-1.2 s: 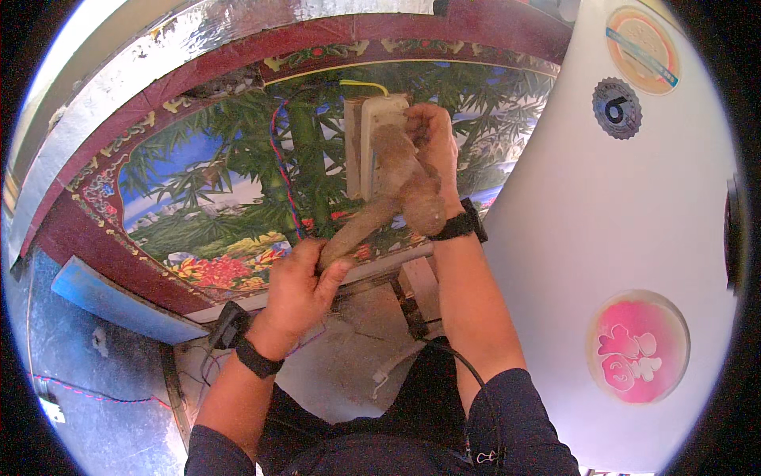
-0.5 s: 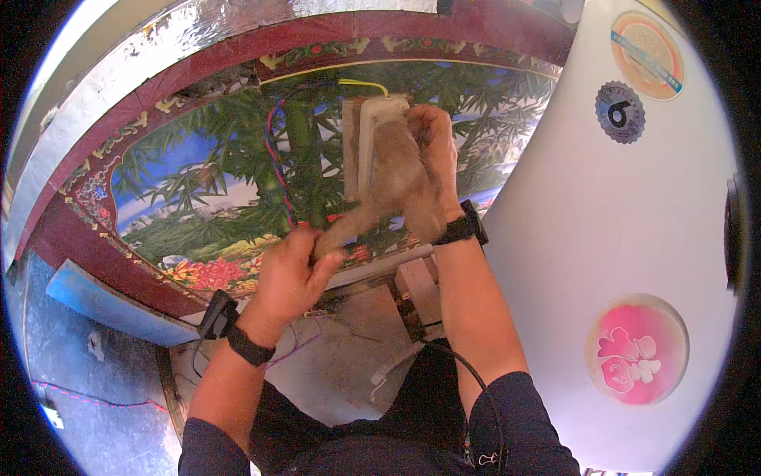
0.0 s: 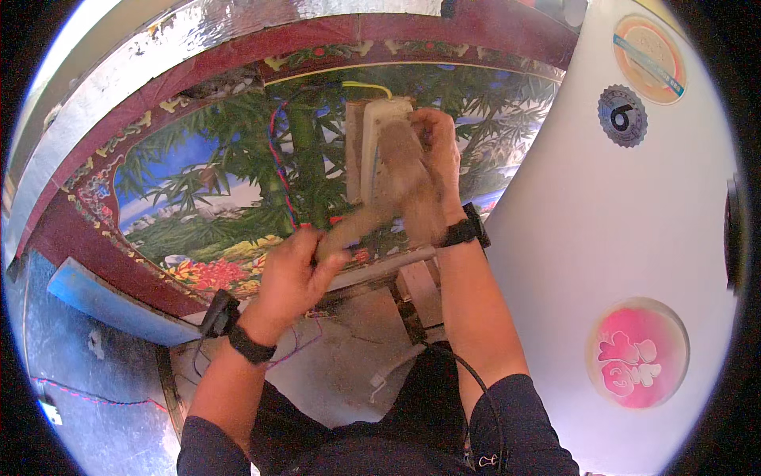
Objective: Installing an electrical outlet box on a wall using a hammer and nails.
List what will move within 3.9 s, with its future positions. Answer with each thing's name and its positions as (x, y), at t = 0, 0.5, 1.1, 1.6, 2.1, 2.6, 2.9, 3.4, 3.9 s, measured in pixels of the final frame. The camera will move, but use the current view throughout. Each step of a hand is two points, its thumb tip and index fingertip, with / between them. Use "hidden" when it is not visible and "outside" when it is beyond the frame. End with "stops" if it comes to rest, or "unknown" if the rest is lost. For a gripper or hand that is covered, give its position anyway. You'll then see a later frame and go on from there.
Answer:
wooden-handled hammer: (380, 205) (376, 198) (337, 257) (325, 272) (370, 196) (366, 192) (393, 205) (410, 189) (407, 182)
left hand: (347, 255)/(324, 243) (343, 246)/(320, 242) (314, 307)/(298, 298) (297, 319)/(280, 310) (331, 247)/(307, 238) (333, 243)/(307, 237) (350, 255)/(322, 249) (370, 239)/(340, 235) (366, 241)/(339, 237)
right hand: (393, 144)/(417, 115) (389, 149)/(417, 114) (385, 146)/(414, 118) (366, 166)/(410, 132) (368, 166)/(387, 141) (364, 166)/(393, 140) (367, 169)/(396, 141) (358, 170)/(401, 140) (360, 170)/(403, 139)

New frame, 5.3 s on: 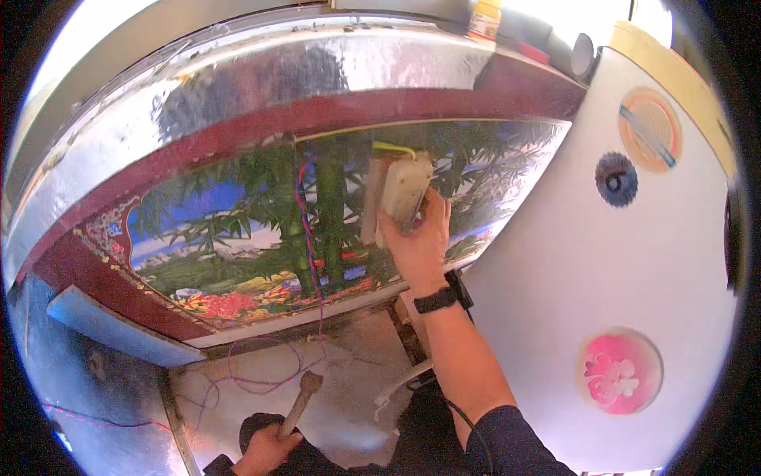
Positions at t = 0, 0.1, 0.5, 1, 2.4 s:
wooden-handled hammer: (301, 402) (303, 410) (305, 446) outside outside
left hand: (299, 435)/(287, 441) (303, 442)/(292, 448) outside outside outside
right hand: (385, 216)/(422, 187) (388, 219)/(424, 190) (386, 233)/(422, 207) (382, 342)/(412, 316) unknown

